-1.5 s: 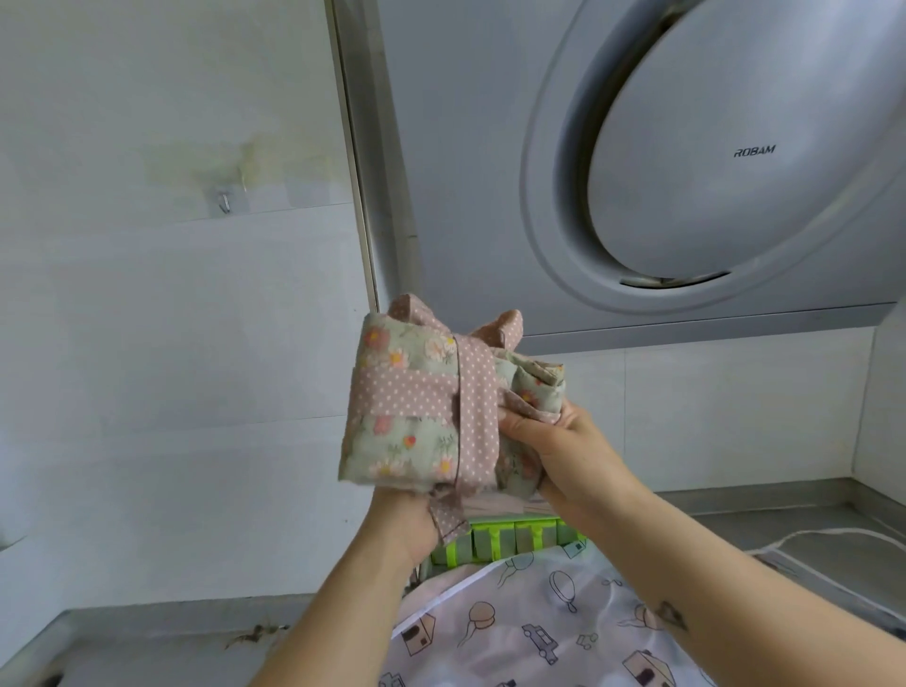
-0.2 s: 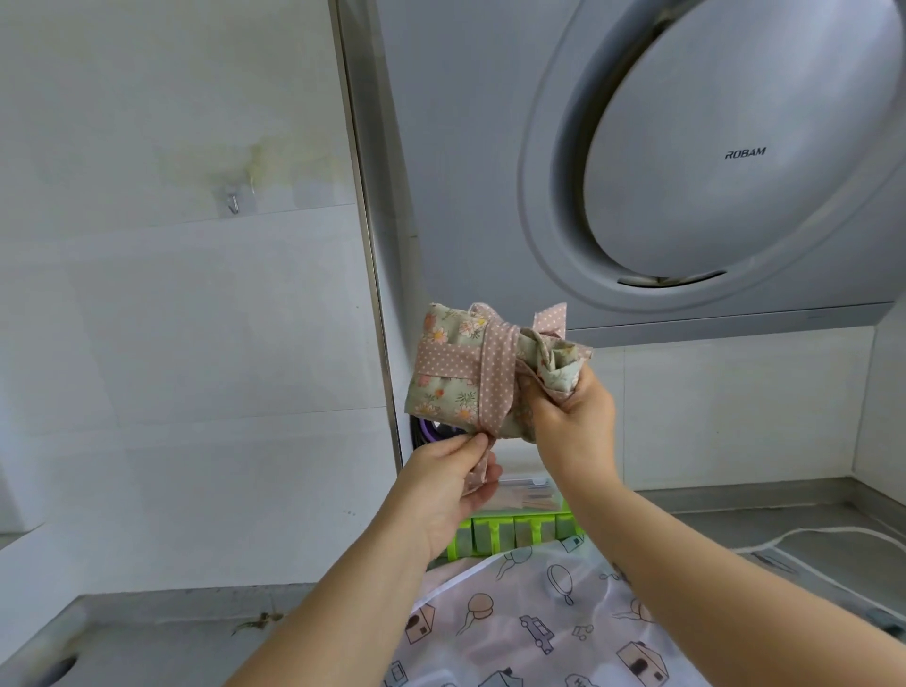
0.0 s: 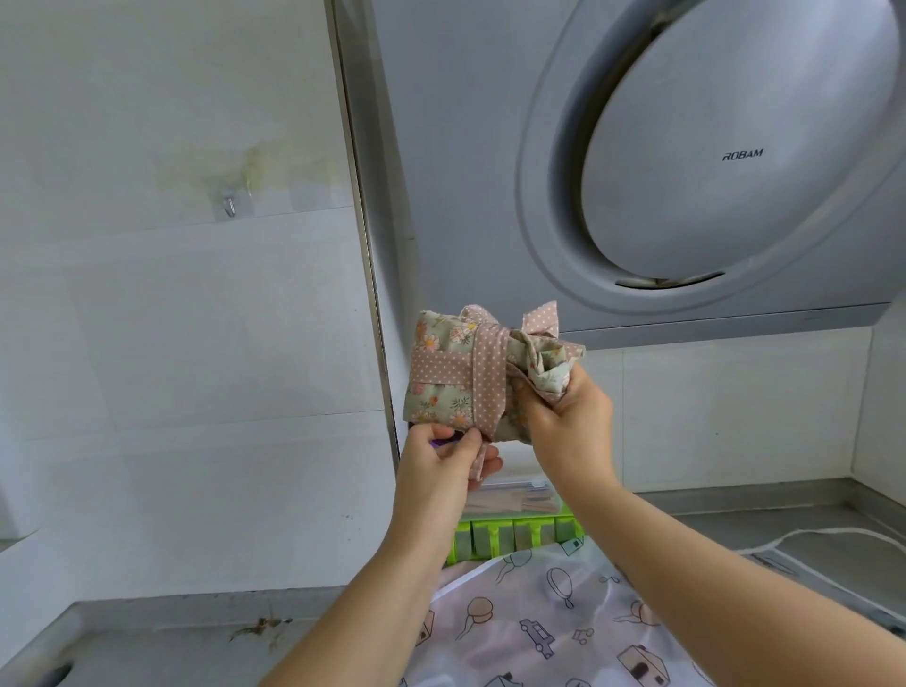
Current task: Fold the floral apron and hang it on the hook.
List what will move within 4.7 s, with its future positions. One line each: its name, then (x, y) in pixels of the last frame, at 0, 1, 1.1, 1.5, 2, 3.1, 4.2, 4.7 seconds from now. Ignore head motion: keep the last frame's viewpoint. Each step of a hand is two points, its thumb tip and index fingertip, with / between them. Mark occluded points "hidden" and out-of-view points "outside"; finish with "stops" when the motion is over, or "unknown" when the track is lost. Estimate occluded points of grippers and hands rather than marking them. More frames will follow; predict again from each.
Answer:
floral apron with pink polka-dot straps: (484, 374) (490, 393) (487, 396) (477, 413) (471, 396) (486, 411) (489, 409) (503, 413)
left hand: (472, 428)/(470, 428) (452, 460)/(483, 452) (456, 456)/(478, 456) (478, 438)/(476, 449) (465, 415)/(461, 410) (451, 416)/(472, 423) (483, 426)/(479, 435) (474, 434)/(479, 443)
right hand: (522, 379)/(523, 369) (531, 390)/(526, 387) (523, 398)/(518, 395) (481, 412)/(486, 406) (496, 396)/(517, 373) (517, 411)/(538, 389) (531, 400)/(555, 389) (535, 407)/(565, 400)

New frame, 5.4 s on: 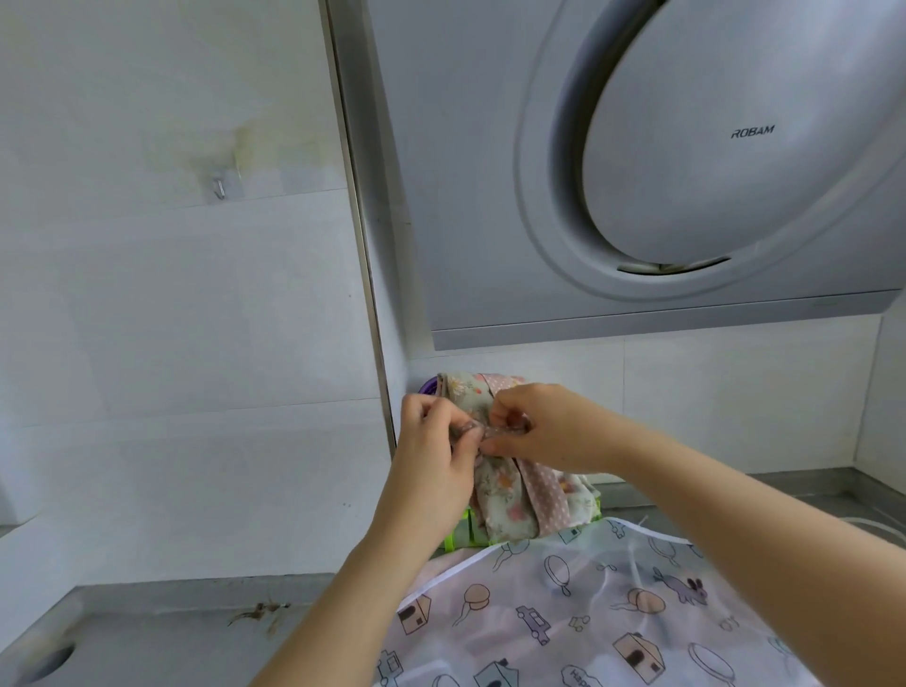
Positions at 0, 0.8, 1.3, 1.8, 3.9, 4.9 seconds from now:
floral apron with pink polka-dot straps: (512, 462) (500, 451) (506, 430) (508, 433) (853, 544) outside
left hand: (473, 422)/(470, 433) (441, 403)/(442, 418) (423, 392)/(431, 404) (439, 383)/(467, 396) (788, 485)/(835, 495) outside
right hand: (476, 440)/(500, 431) (480, 420)/(491, 422) (493, 410)/(488, 409) (502, 412)/(496, 403) (885, 393)/outside outside

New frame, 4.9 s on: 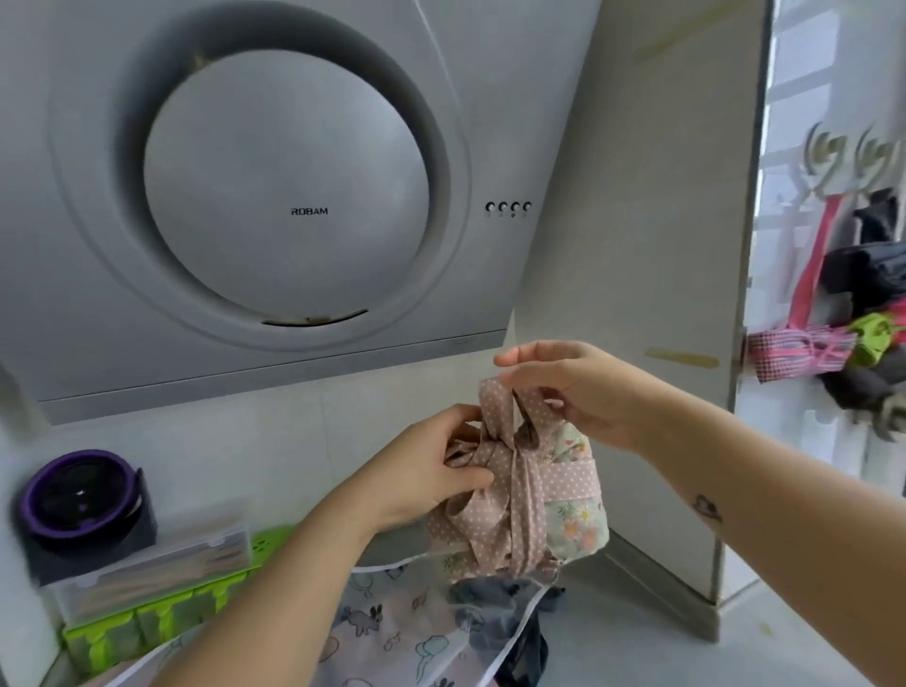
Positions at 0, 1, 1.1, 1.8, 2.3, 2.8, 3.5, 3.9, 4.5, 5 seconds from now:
floral apron with pink polka-dot straps: (521, 489) (625, 430) (627, 422) (733, 380) (790, 332) (792, 289) (783, 283) (785, 293) (794, 308) (786, 303)
left hand: (499, 473)/(505, 418) (649, 337)/(681, 334) (663, 323)/(695, 345) (754, 242)/(738, 265) (862, 206)/(854, 223) (853, 155)/(846, 175) (857, 157)/(874, 173) (867, 176)/(851, 189) (873, 211)/(842, 196) (874, 235)/(865, 186)
right hand: (496, 384)/(493, 372) (727, 294)/(690, 305) (741, 282)/(719, 288) (806, 245)/(814, 291) (868, 206)/(863, 226) (872, 173)/(865, 181) (860, 199)/(842, 200) (865, 169)/(850, 179) (853, 189)/(850, 198) (875, 245)/(865, 228)

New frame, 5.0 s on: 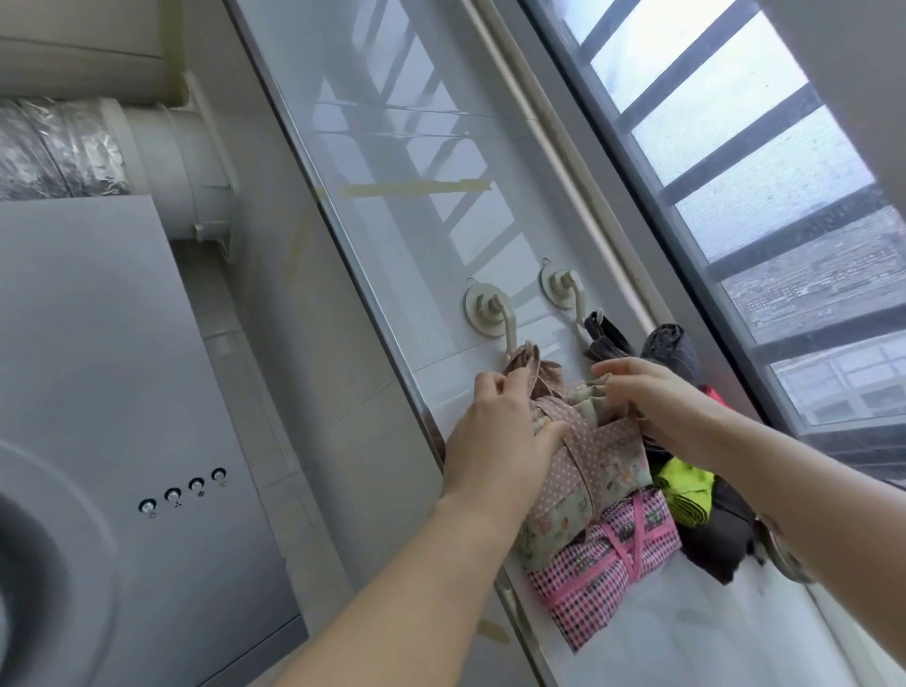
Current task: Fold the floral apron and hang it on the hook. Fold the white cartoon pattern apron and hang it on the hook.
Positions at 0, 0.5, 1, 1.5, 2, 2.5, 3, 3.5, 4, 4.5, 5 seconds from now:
floral apron with pink polka-dot straps: (580, 465) (558, 439) (558, 439) (558, 439) hidden hidden hidden hidden hidden hidden hidden
left hand: (566, 405)/(530, 348) (557, 426)/(537, 367) (515, 465)/(509, 399) outside unknown
right hand: (596, 395)/(581, 374) (556, 435)/(577, 390) (525, 434)/(529, 383) outside unknown

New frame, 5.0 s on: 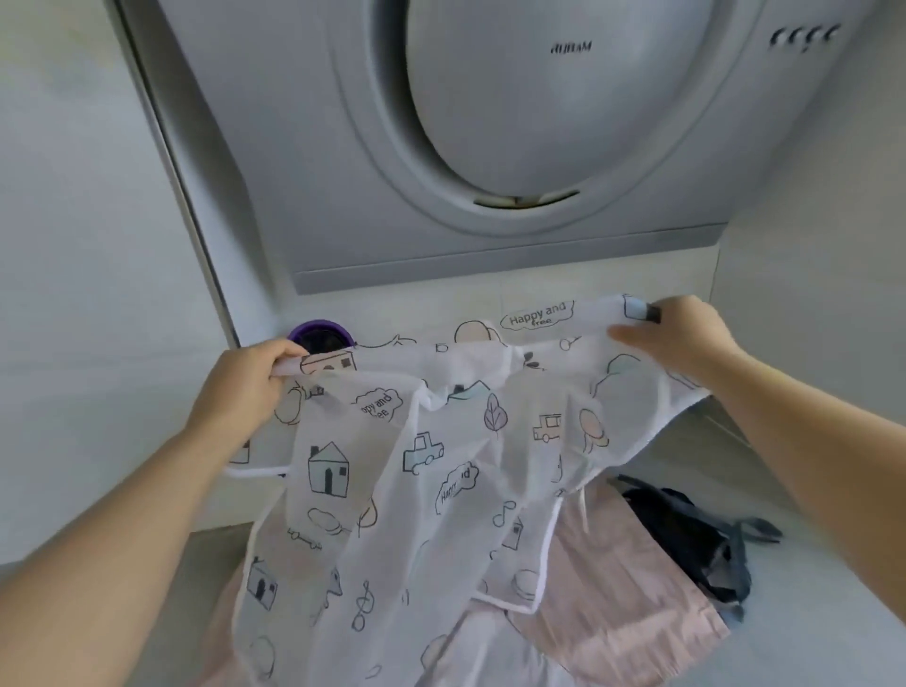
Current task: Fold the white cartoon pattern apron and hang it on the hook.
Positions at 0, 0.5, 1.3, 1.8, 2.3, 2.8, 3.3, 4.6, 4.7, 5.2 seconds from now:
white cartoon pattern apron: (432, 467) (296, 402) (387, 414) (434, 375) (433, 372) (449, 416) (444, 443) (356, 408) (341, 433) (330, 463)
left hand: (276, 368)/(301, 354) (156, 186)/(212, 176) (153, 290)/(195, 286) (182, 298)/(233, 299) (225, 304)/(188, 327) (164, 363)/(181, 329) (251, 348)/(237, 351) (69, 211)/(91, 195) (59, 226)/(91, 220) (70, 284)/(111, 282)
right hand: (614, 330)/(653, 342) (434, 370)/(460, 259) (582, 211)/(560, 211) (562, 214)/(559, 204) (565, 136)/(559, 146) (610, 239)/(613, 264) (620, 276)/(622, 297) (569, 275)/(576, 285) (560, 325)/(574, 324) (566, 299)/(584, 307)

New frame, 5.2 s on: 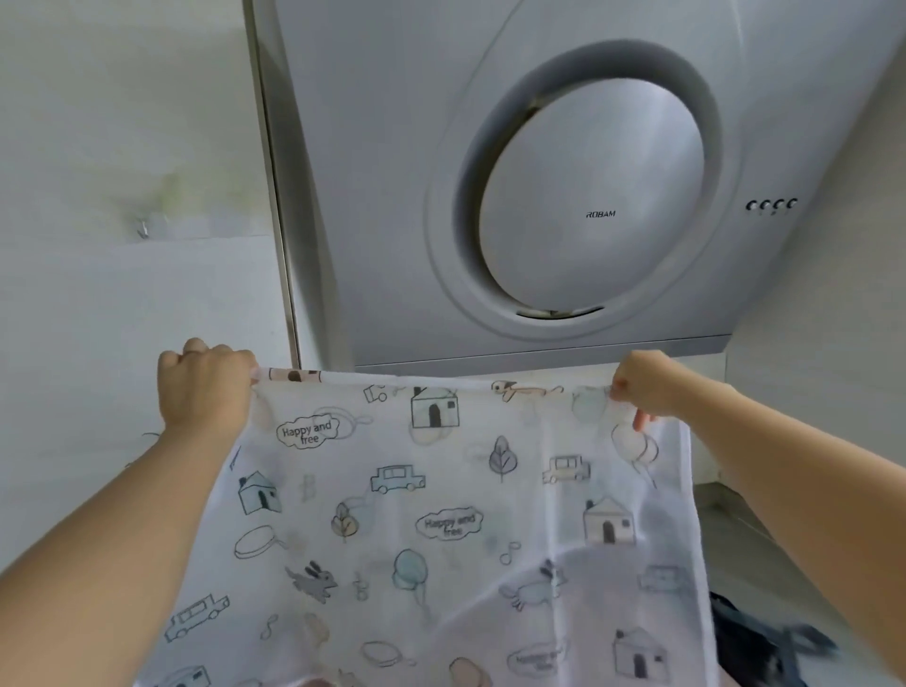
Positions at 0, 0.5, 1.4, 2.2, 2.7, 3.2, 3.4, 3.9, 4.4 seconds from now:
white cartoon pattern apron: (439, 531) (448, 515) (464, 447) (490, 491) (513, 481) (512, 505) (497, 505) (470, 510) (519, 593)
left hand: (222, 377)/(247, 376) (256, 363)/(270, 370) (282, 304)/(300, 320) (339, 329)/(324, 330) (307, 341)/(318, 351) (287, 383)/(295, 371) (313, 366)/(316, 380) (274, 374)/(286, 386) (218, 659)/(234, 578)
right hand: (609, 401)/(625, 408) (613, 389)/(603, 369) (635, 303)/(615, 296) (675, 311)/(664, 313) (694, 313)/(670, 302) (692, 349)/(666, 334) (665, 344)/(641, 339) (671, 376)/(653, 379) (763, 579)/(745, 550)

